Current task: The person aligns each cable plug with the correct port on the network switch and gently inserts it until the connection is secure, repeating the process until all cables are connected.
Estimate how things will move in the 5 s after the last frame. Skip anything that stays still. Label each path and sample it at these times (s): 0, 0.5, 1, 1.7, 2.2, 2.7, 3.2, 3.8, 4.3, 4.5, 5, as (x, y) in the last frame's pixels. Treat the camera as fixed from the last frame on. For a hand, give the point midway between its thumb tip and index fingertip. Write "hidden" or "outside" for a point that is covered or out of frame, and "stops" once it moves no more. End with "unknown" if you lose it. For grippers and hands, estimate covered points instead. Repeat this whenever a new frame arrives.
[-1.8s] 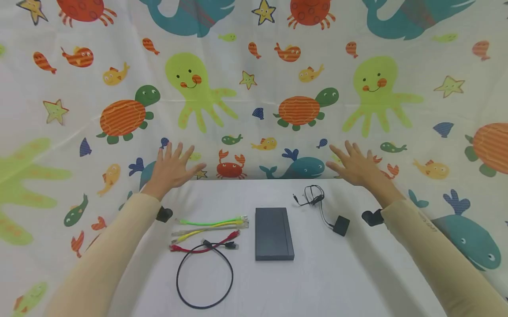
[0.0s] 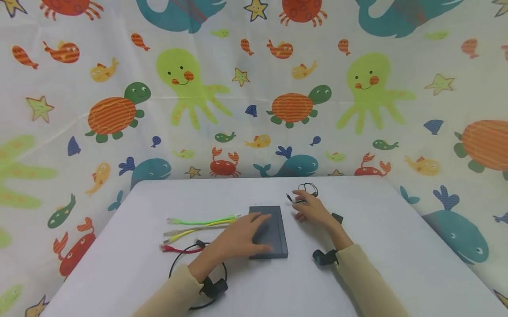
black power adapter with cord: (313, 195) (311, 197) (302, 195) (295, 189) (296, 190) (306, 199) (304, 201) stops
left hand: (268, 233) (283, 251) unknown
right hand: (290, 199) (286, 211) (281, 211) (277, 203) (277, 203) (280, 212) stops

